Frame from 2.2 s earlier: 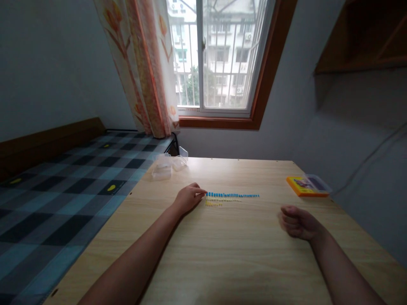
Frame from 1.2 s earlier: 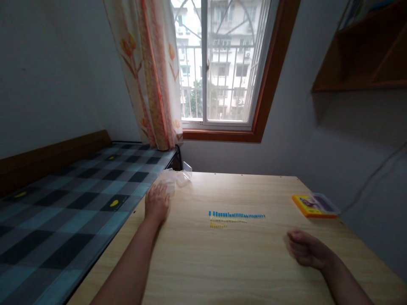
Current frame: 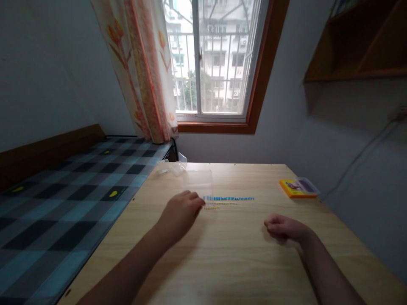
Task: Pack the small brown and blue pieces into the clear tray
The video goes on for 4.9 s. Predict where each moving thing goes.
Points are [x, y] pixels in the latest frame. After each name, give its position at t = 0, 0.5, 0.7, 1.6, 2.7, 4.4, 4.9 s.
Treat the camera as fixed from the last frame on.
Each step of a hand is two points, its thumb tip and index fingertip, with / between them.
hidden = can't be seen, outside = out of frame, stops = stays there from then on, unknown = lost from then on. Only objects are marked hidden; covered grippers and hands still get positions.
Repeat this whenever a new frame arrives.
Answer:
clear hinged plastic tray: [198, 188] [225, 243] stops
left hand: [197, 206]/[200, 208] [227, 269]/[225, 272] [228, 273]/[226, 277] [203, 198]/[203, 193] unknown
right hand: [269, 229]/[279, 230] [266, 272]/[264, 271] [266, 273]/[264, 269] [269, 239]/[271, 239] [265, 213]/[256, 215] [263, 205]/[253, 207] [261, 204]/[252, 206]

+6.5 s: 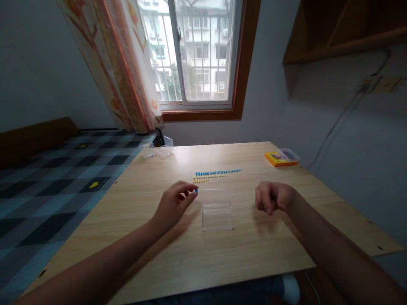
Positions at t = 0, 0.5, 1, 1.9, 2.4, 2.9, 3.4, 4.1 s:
clear hinged plastic tray: [216, 210] [216, 210] [215, 211] [218, 213] [216, 219] [218, 221] stops
small blue piece: [196, 191] [212, 218] [212, 222] [213, 220] [213, 223] [209, 224] [206, 221] [206, 223]
left hand: [195, 193]/[196, 190] [209, 221]/[214, 220] [210, 226]/[216, 222] [212, 231]/[217, 211] [213, 242]/[216, 205] [211, 249]/[217, 208] stops
right hand: [283, 211]/[269, 212] [221, 220]/[219, 224] [219, 213]/[214, 213] [219, 218]/[221, 223] [218, 226]/[221, 229] [215, 228]/[216, 230] [211, 223]/[214, 228] [212, 223]/[216, 228]

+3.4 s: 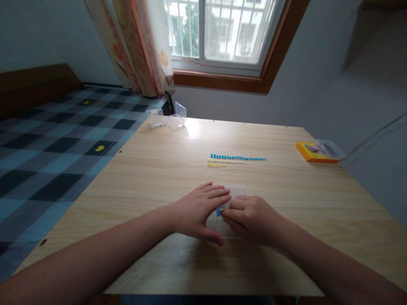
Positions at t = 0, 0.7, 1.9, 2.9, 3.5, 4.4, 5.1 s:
small blue piece: [212, 156] [212, 156] [212, 156] [210, 153] [231, 220] [222, 212] [222, 211]
right hand: [226, 217]/[228, 221] [226, 217]/[230, 221] [219, 152]/[217, 154] [210, 149]/[210, 148] [235, 222]/[232, 222] [229, 217]/[228, 222] [228, 216]/[231, 223]

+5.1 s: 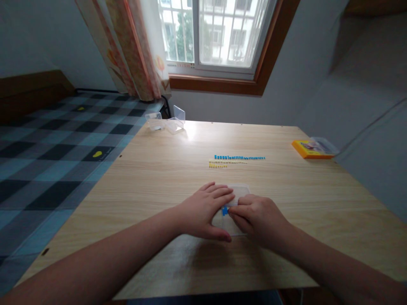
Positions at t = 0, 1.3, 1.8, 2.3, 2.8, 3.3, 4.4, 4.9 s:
small blue piece: [215, 157] [215, 157] [215, 157] [213, 154] [213, 155] [240, 214] [230, 210] [229, 209]
right hand: [233, 214]/[236, 221] [232, 213]/[234, 219] [229, 156]/[227, 158] [215, 152]/[213, 153] [213, 153]/[211, 153] [242, 212]/[238, 212] [237, 213]/[237, 219] [235, 212]/[238, 220]

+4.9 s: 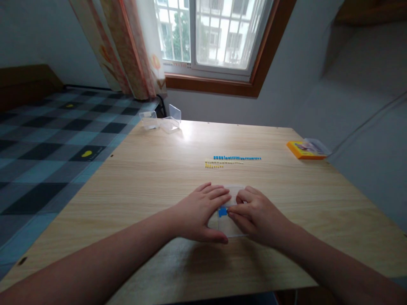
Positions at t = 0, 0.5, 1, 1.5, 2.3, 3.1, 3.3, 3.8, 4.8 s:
small blue piece: [214, 158] [214, 158] [214, 158] [212, 156] [211, 156] [242, 205] [235, 218] [233, 216] [228, 210]
right hand: [231, 213]/[234, 221] [234, 211]/[235, 218] [226, 154]/[224, 156] [212, 154]/[212, 155] [211, 154]/[211, 155] [241, 204]/[239, 206] [237, 220]/[239, 225] [238, 217]/[241, 225] [233, 212]/[239, 221]

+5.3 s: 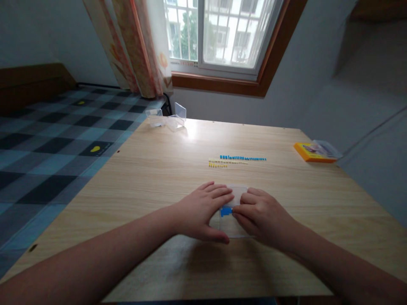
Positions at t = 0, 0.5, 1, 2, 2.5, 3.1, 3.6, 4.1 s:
small blue piece: [221, 157] [221, 157] [221, 157] [218, 156] [217, 157] [244, 201] [238, 216] [235, 212]
right hand: [235, 212]/[239, 220] [244, 165]/[240, 166] [222, 156]/[219, 157] [218, 154]/[217, 154] [217, 155]/[216, 154] [244, 197]/[240, 199] [241, 216]/[242, 222] [239, 214]/[240, 222]

